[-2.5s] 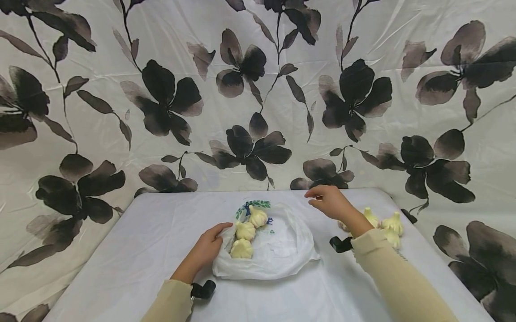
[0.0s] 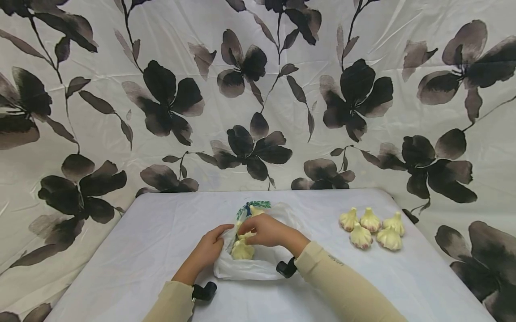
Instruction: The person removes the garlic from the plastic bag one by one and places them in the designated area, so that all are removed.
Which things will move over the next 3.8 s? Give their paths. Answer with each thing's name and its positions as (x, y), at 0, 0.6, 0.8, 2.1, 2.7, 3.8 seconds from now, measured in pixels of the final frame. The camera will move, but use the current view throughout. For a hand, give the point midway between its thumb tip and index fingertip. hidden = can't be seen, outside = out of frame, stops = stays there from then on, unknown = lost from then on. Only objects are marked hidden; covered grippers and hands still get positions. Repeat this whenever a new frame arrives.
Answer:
white garlic bulb: (243, 250) (242, 253) (242, 253) (255, 239) (273, 219) (309, 199)
right hand: (235, 237) (230, 246) (231, 246) (243, 224) (261, 205) (301, 187)

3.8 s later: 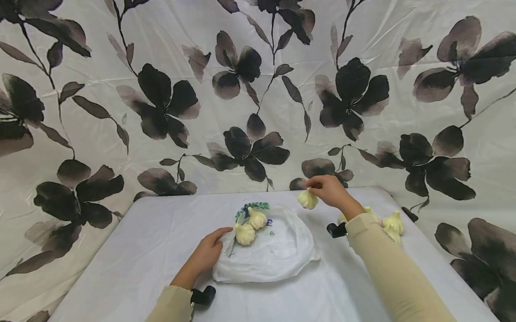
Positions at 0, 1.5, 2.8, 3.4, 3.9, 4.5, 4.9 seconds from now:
white garlic bulb: (307, 199) (336, 206) stops
right hand: (299, 188) (328, 195) (319, 192) (305, 191) (293, 193) (273, 199) (261, 205)

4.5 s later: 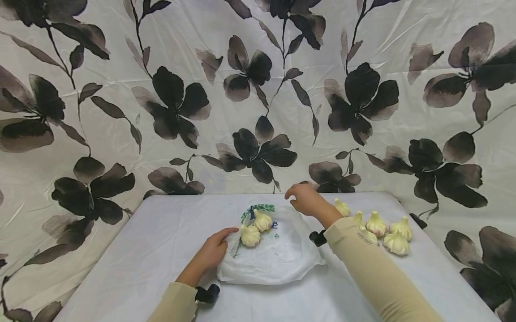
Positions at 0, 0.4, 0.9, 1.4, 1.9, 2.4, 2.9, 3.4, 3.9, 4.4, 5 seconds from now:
white garlic bulb: (250, 236) (250, 236) (250, 236) (250, 236) (250, 238) (251, 239) (252, 239) (256, 235) (264, 229) (279, 221) (297, 213)
right hand: (280, 200) (268, 206) (254, 213) (241, 223) (234, 227) (236, 229) (237, 228) (241, 223) (250, 216) (266, 207) (286, 200)

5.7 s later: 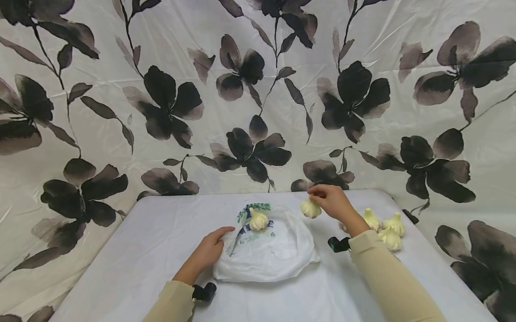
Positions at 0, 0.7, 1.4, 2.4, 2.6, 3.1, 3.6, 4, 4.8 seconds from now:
white garlic bulb: (310, 207) (324, 212) (329, 216) stops
right hand: (301, 195) (314, 199) (318, 203) (317, 205) (316, 205) (312, 203) (301, 201) (291, 197) (268, 198)

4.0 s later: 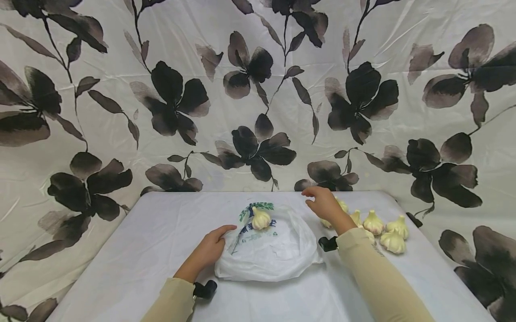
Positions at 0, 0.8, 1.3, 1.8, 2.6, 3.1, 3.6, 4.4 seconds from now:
white garlic bulb: (261, 219) (261, 219) (261, 219) (261, 219) (260, 222) (262, 222) (267, 223) (280, 217)
right hand: (296, 197) (273, 197) (261, 200) (251, 205) (245, 210) (249, 210) (253, 210) (269, 205)

